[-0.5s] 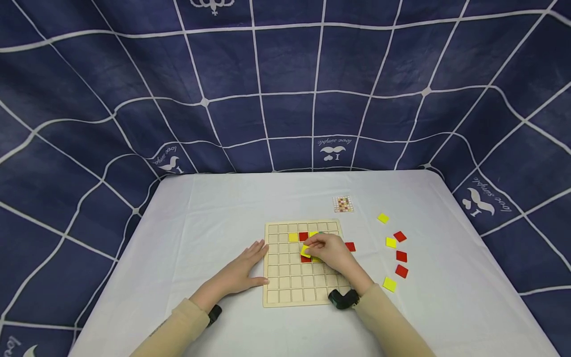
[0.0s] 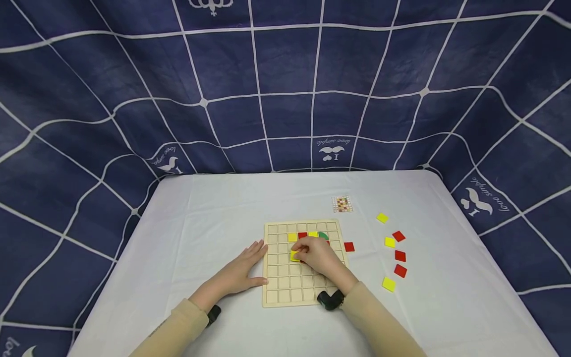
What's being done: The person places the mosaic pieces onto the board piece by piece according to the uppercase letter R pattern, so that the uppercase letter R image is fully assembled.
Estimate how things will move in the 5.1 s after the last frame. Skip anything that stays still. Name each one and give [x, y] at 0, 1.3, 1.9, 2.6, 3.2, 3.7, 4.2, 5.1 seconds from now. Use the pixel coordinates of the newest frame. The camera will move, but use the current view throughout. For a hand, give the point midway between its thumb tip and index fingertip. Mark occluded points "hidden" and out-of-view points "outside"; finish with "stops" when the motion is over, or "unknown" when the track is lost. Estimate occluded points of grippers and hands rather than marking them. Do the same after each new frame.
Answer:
red square tile: [349, 246] hidden [348, 247] [351, 247] [342, 239] [305, 241] [293, 247] [293, 247]
right hand: [289, 258] [328, 239] [347, 246] [349, 251] [343, 241] [305, 241] [291, 247] [293, 249]

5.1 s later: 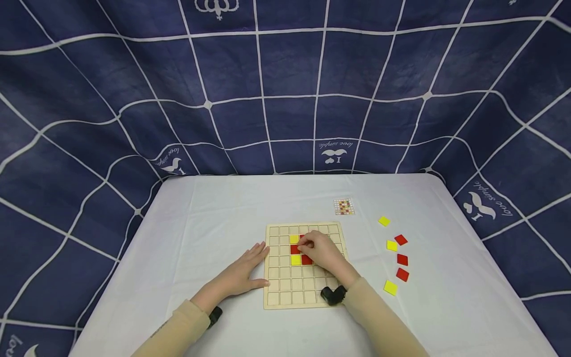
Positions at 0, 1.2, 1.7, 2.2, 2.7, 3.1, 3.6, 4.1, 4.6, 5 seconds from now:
red square tile: [402, 259] [402, 259] [403, 258] [404, 261] [386, 254] [341, 249] [302, 261] [296, 270] stops
right hand: [295, 251] [394, 253] [401, 261] [400, 265] [385, 259] [340, 253] [301, 264] [294, 274] [293, 274] [317, 260]

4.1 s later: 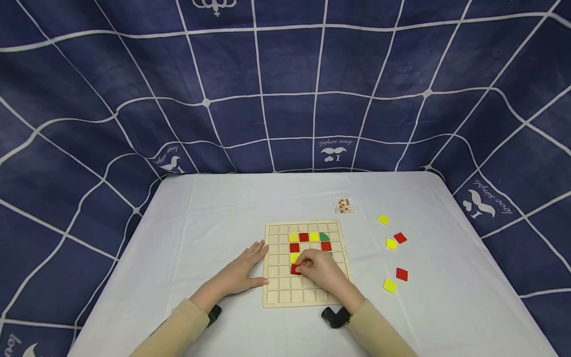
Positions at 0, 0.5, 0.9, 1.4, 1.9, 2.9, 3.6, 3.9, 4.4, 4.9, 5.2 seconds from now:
yellow square tile: [391, 243] [391, 243] [391, 243] [391, 243] [391, 243] [392, 246] [341, 257] [315, 267] [297, 280] stops
right hand: [293, 273] [292, 273] [316, 259] [372, 239] [387, 244] [390, 249] [340, 258] [313, 269] [293, 282] stops

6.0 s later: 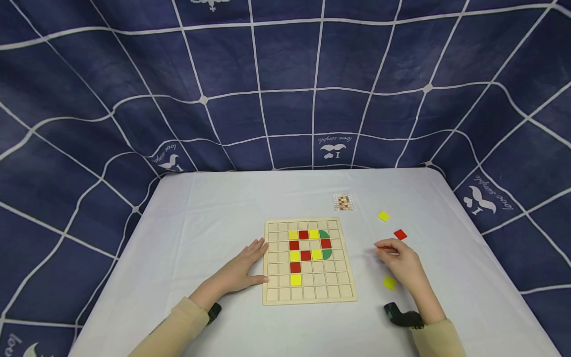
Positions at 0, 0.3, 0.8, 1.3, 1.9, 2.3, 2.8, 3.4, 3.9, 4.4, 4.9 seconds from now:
red square tile: [401, 272] [401, 272] [402, 268] [406, 269] [393, 257] [355, 260] [310, 281] [296, 293] stops
right hand: [375, 252] [395, 263] [398, 272] [401, 275] [391, 258] [353, 260] [306, 282] [292, 296] [293, 297] [327, 264] [373, 245]

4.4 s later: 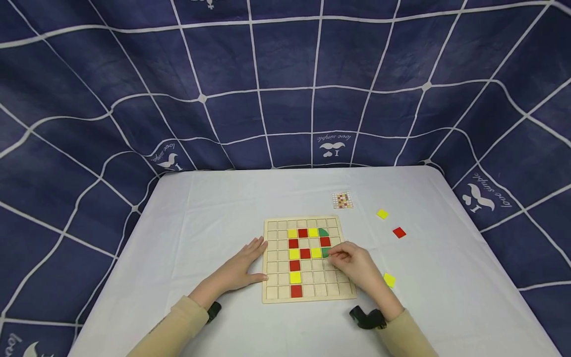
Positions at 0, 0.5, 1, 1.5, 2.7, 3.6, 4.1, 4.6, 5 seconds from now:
yellow square tile: [390, 280] [390, 280] [390, 280] [388, 278] [337, 259] [306, 265] stops
right hand: [327, 262] [372, 243] [386, 261] [388, 284] [334, 265] [302, 267] [303, 268] [315, 259] [368, 235]

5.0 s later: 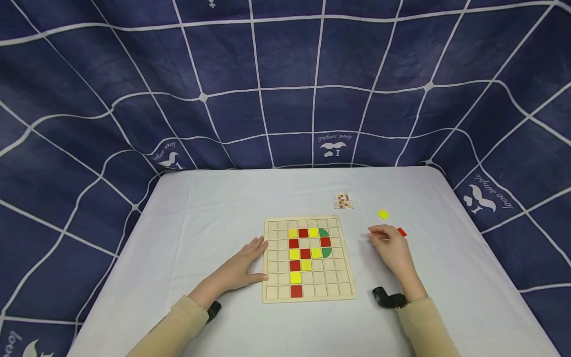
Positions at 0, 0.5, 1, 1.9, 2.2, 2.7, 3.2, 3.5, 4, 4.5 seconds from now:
red square tile: [402, 232] [402, 231] [399, 232] [343, 249] [330, 259] [321, 268] [319, 276] stops
right hand: [369, 235] [398, 230] [399, 234] [340, 253] [326, 262] [318, 271] [314, 280] [314, 280] [319, 271] [372, 223]

